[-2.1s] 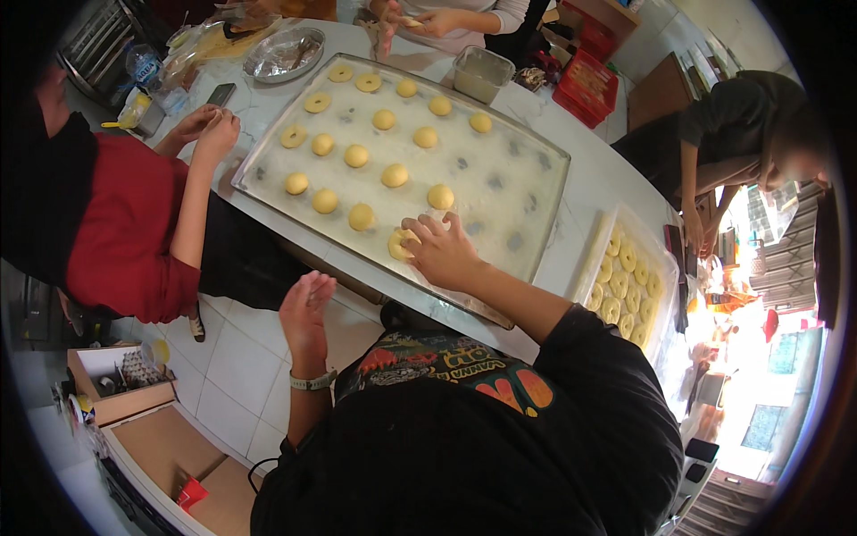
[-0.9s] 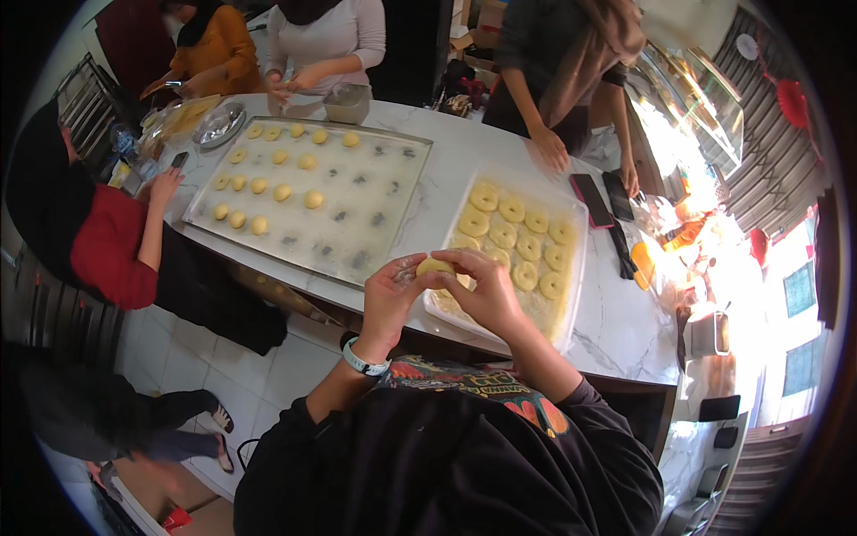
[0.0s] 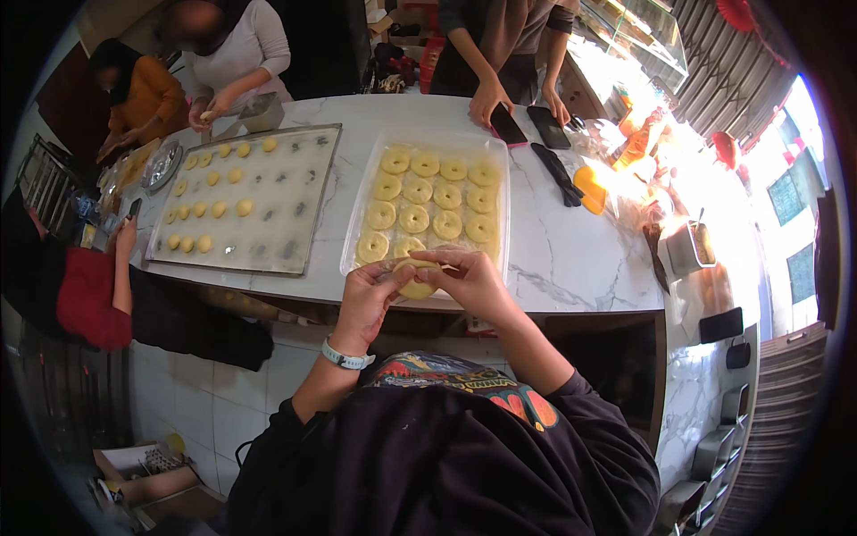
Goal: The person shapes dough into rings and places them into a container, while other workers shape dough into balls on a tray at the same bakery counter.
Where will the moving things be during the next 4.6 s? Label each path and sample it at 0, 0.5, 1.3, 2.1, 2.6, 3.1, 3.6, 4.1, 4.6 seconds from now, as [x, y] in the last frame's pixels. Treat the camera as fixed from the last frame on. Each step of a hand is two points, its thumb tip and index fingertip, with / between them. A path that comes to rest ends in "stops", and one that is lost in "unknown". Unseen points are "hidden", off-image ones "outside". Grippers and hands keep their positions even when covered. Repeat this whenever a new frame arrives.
yellow dough ring: [416, 279] [429, 288] [429, 293] [426, 285] [424, 292] [447, 263] [444, 251] stops
left hand: [406, 271]/[410, 261] [412, 270]/[419, 269] [412, 275]/[419, 276] [410, 271]/[416, 271] [419, 278]/[423, 277] [365, 271]/[370, 266] [280, 278]/[286, 271] [200, 292]/[209, 289] [178, 311]/[186, 308]
right hand: [428, 271]/[422, 255] [434, 276]/[428, 260] [437, 279]/[432, 267] [441, 279]/[437, 262] [433, 285]/[427, 266] [451, 263]/[448, 253] [457, 201]/[455, 191] [259, 226]/[250, 206] [254, 234]/[247, 210]

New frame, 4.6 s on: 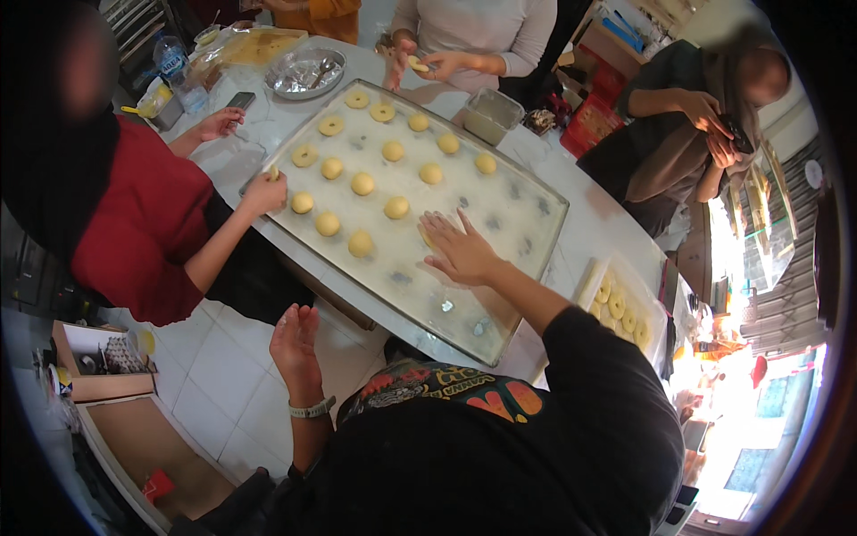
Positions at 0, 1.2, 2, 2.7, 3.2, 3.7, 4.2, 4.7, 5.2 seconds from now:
yellow dough piece: [430, 233] [439, 238] [425, 287] [524, 392] [524, 448] [473, 522] outside [589, 495] [592, 495]
left hand: [287, 313]/[294, 308] [289, 311]/[296, 305] [419, 290]/[427, 287] [521, 391]/[514, 372] [510, 447]/[506, 427] [463, 514]/[464, 498] [476, 533]/[478, 519] [580, 490]/[579, 480] [587, 488]/[583, 478]
right hand: [427, 264]/[426, 224] [453, 241]/[445, 238] [433, 305]/[436, 285] [530, 392]/[526, 373] [531, 442]/[527, 427] [482, 519]/[475, 510] [493, 535]/[486, 527] [597, 492]/[593, 481] [598, 490]/[594, 480]

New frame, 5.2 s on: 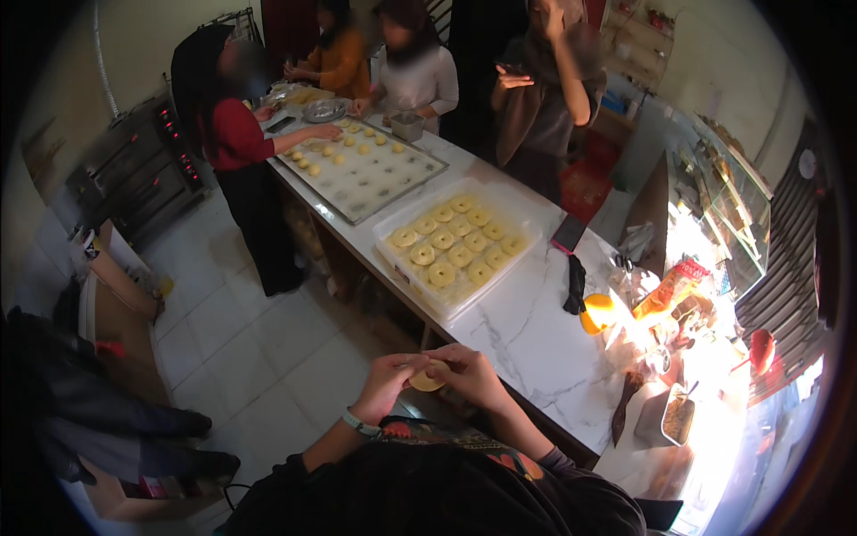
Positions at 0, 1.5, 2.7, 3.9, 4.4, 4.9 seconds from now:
yellow dough piece: [427, 377] [343, 266] [462, 300] hidden [467, 312] [467, 312]
left hand: [419, 359]/[426, 360] [340, 251]/[348, 259] [351, 233]/[358, 238] [359, 240]/[365, 244] [387, 240]/[388, 242] [372, 244]/[380, 251]
right hand: [435, 369]/[431, 354] [350, 263]/[355, 253] [463, 298]/[460, 293] [458, 301]/[452, 291] [507, 288]/[521, 289] [489, 302]/[496, 311]

